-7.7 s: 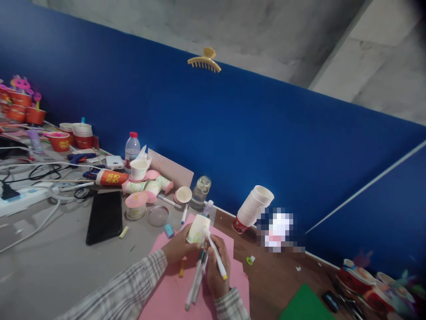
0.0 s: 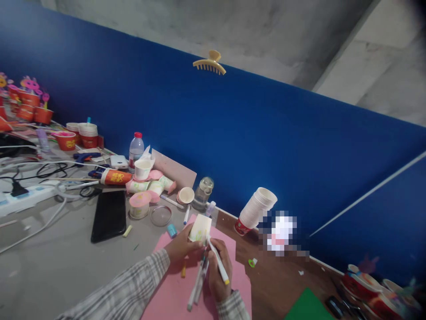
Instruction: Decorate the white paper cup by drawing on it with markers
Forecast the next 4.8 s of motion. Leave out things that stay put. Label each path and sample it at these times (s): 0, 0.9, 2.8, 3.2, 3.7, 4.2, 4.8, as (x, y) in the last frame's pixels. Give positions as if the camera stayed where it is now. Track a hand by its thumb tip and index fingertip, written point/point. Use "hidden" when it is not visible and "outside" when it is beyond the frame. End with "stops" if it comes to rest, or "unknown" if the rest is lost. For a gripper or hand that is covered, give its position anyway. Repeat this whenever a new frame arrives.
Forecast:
white marker with yellow end: (218, 261) (217, 260) (220, 255) (222, 253) (221, 251) (215, 251) (221, 247)
right hand: (212, 250)/(210, 241) (211, 250)/(208, 241) (216, 248)/(213, 236) (218, 248)/(218, 235) (210, 249)/(219, 232) (206, 251)/(212, 235) (211, 248)/(217, 232)

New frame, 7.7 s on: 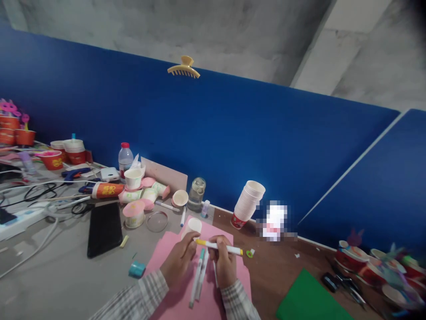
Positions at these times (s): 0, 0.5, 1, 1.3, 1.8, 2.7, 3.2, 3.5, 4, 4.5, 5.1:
white marker with yellow end: (222, 247) (215, 241) stops
yellow marker cap: (200, 242) (217, 226) (210, 231) stops
white marker with teal tip: (197, 278) (198, 277) (193, 276) (194, 269) (200, 254) (203, 265) (196, 269) (194, 241) (187, 232) (188, 235) (199, 249)
teal marker cap: (202, 254) (203, 252) (196, 253) (203, 256) (209, 237) (220, 237) (226, 237) (217, 239) (208, 242) (210, 245) (218, 269)
left hand: (195, 241)/(199, 236) (206, 295)/(204, 268) (196, 281)/(198, 274) (192, 275)/(199, 265) (202, 256)/(207, 254) (209, 256)/(206, 267) (203, 253)/(206, 254) (188, 234)/(188, 231) (181, 228)/(179, 226) (183, 231)/(182, 228) (189, 236)/(193, 235)
right hand: (221, 238)/(210, 243) (208, 245)/(211, 230) (206, 243)/(209, 235) (209, 241)/(211, 233) (211, 238)/(203, 240) (215, 242)/(207, 251) (233, 228)/(226, 231) (212, 238)/(211, 238) (206, 242)/(203, 238) (206, 243)/(202, 240) (198, 258)/(198, 240)

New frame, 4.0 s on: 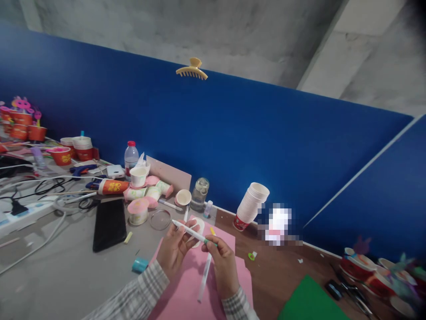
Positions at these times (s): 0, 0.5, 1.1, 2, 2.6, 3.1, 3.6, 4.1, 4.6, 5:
small white paper cup: (197, 227) (197, 227) (197, 227) (197, 232) (199, 233) (204, 233) (208, 232) stops
white marker with teal tip: (190, 231) (191, 234) (202, 248) (217, 238) (231, 245) (227, 251) (225, 253) stops
teal marker cap: (210, 243) (212, 246) (220, 270) (213, 256) (253, 255) (244, 271) (240, 273) stops
left hand: (185, 227)/(182, 225) (186, 230)/(185, 227) (192, 236)/(196, 234) (197, 245)/(196, 226) (194, 241)/(196, 227) (194, 242)/(197, 229) (195, 244)/(199, 226) stops
right hand: (209, 241)/(206, 237) (208, 243)/(204, 240) (201, 257)/(200, 240) (205, 244)/(206, 231) (230, 237)/(223, 239) (216, 240)/(213, 238) (213, 242)/(210, 238) stops

